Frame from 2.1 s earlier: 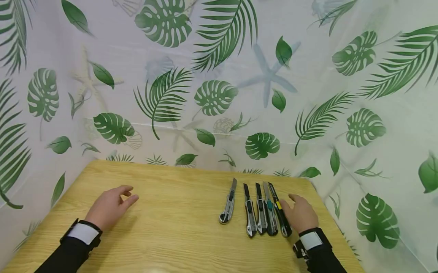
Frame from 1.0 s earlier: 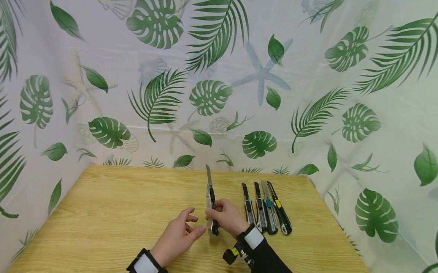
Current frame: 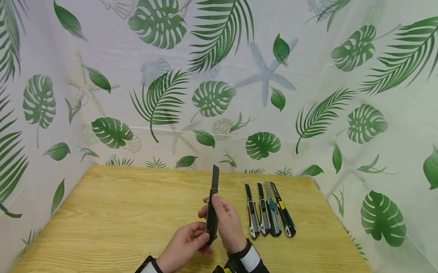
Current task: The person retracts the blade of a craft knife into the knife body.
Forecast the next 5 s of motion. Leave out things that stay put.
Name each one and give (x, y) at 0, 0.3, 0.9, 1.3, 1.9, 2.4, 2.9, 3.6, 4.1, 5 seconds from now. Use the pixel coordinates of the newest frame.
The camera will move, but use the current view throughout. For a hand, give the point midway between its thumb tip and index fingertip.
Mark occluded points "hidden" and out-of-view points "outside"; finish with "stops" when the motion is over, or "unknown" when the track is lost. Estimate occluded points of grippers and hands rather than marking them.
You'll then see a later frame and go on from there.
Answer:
silver craft knife with black dial: (212, 215) (213, 214) (212, 214) (210, 210) (203, 205) (205, 205) (159, 197) (151, 187) (146, 187) (145, 189)
black and silver craft knife: (253, 217) (253, 217) (253, 217) (253, 217) (253, 217) (253, 217) (253, 217) (249, 212) (243, 212) (197, 198)
left hand: (219, 223) (219, 223) (219, 221) (219, 219) (215, 213) (212, 213) (167, 201) (161, 193) (156, 190) (222, 221)
right hand: (216, 192) (217, 192) (216, 191) (215, 191) (209, 196) (211, 200) (247, 203) (254, 206) (250, 208) (220, 188)

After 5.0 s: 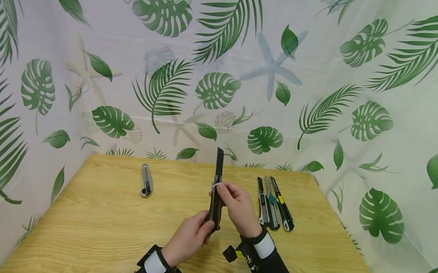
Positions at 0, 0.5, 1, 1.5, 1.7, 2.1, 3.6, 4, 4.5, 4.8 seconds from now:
black and silver craft knife: (216, 203) (215, 204) (214, 204) (214, 202) (213, 202) (210, 198) (197, 194) (167, 178) (164, 177) (162, 176)
left hand: (223, 215) (223, 213) (223, 213) (221, 211) (220, 210) (218, 207) (205, 200) (181, 185) (178, 184) (176, 184)
right hand: (222, 182) (221, 184) (219, 186) (219, 185) (218, 187) (214, 192) (218, 201) (223, 205) (256, 191) (266, 199)

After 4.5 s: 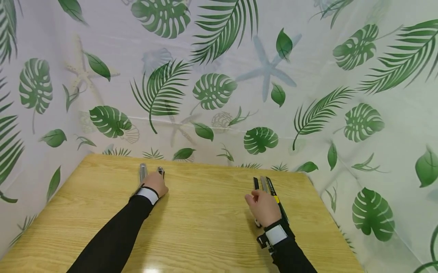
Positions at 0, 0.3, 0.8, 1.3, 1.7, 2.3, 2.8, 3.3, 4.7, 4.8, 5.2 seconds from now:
black and silver craft knife: (257, 187) (258, 201) (257, 202) (240, 211) (210, 203) (214, 206) (215, 205) (212, 205) (208, 199) stops
left hand: (175, 183) (173, 184) (173, 184) (201, 186) (221, 210) (224, 215) (222, 215) (221, 215) (217, 209) stops
right hand: (252, 191) (262, 199) (260, 200) (245, 204) (215, 191) (221, 185) (220, 185) (217, 186) (212, 191) stops

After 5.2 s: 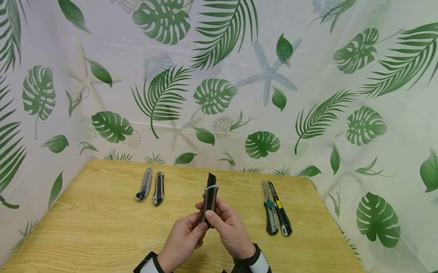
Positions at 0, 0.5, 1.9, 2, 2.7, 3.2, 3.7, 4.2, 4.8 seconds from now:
black and silver craft knife: (209, 205) (209, 206) (191, 185) (189, 183) (181, 182) (180, 180) (180, 181) (179, 187) (179, 187)
craft knife with teal slider: (270, 213) (270, 213) (270, 213) (270, 213) (269, 207) (268, 207) (264, 210) (217, 203) (211, 208)
left hand: (218, 213) (218, 214) (201, 197) (198, 195) (193, 192) (195, 188) (196, 186) (227, 202) (218, 201)
right hand: (213, 196) (213, 197) (222, 209) (228, 209) (270, 208) (270, 210) (267, 211) (223, 192) (219, 194)

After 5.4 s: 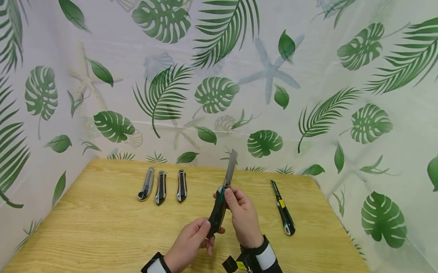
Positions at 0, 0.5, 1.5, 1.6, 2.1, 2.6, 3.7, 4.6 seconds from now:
craft knife with teal slider: (218, 212) (217, 216) (202, 204) (202, 204) (205, 203) (203, 190) stops
black and yellow craft knife: (285, 212) (285, 212) (285, 212) (285, 212) (285, 212) (285, 212) (277, 200) (225, 214)
left hand: (223, 214) (224, 220) (214, 209) (214, 210) (216, 212) (219, 216) (234, 235) (228, 210)
right hand: (229, 185) (224, 188) (209, 200) (209, 200) (213, 198) (215, 190) (277, 198) (236, 193)

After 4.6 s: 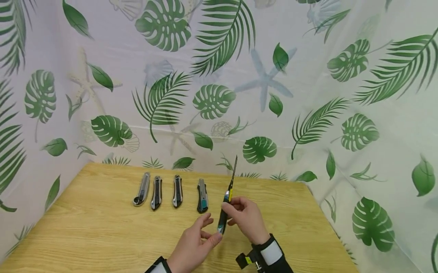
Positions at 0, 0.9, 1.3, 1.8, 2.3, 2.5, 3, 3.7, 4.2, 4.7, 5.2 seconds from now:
black and yellow craft knife: (226, 206) (219, 212) (219, 213) (218, 211) (207, 203) (202, 200) (203, 201) (208, 201) (226, 193) (239, 192) (235, 197)
left hand: (223, 214) (222, 218) (223, 220) (222, 220) (214, 208) (209, 206) (209, 205) (209, 200) (215, 203) (232, 228) (237, 245)
right hand: (232, 197) (222, 191) (222, 192) (219, 193) (208, 197) (204, 201) (205, 201) (207, 200) (225, 194) (241, 195) (239, 200)

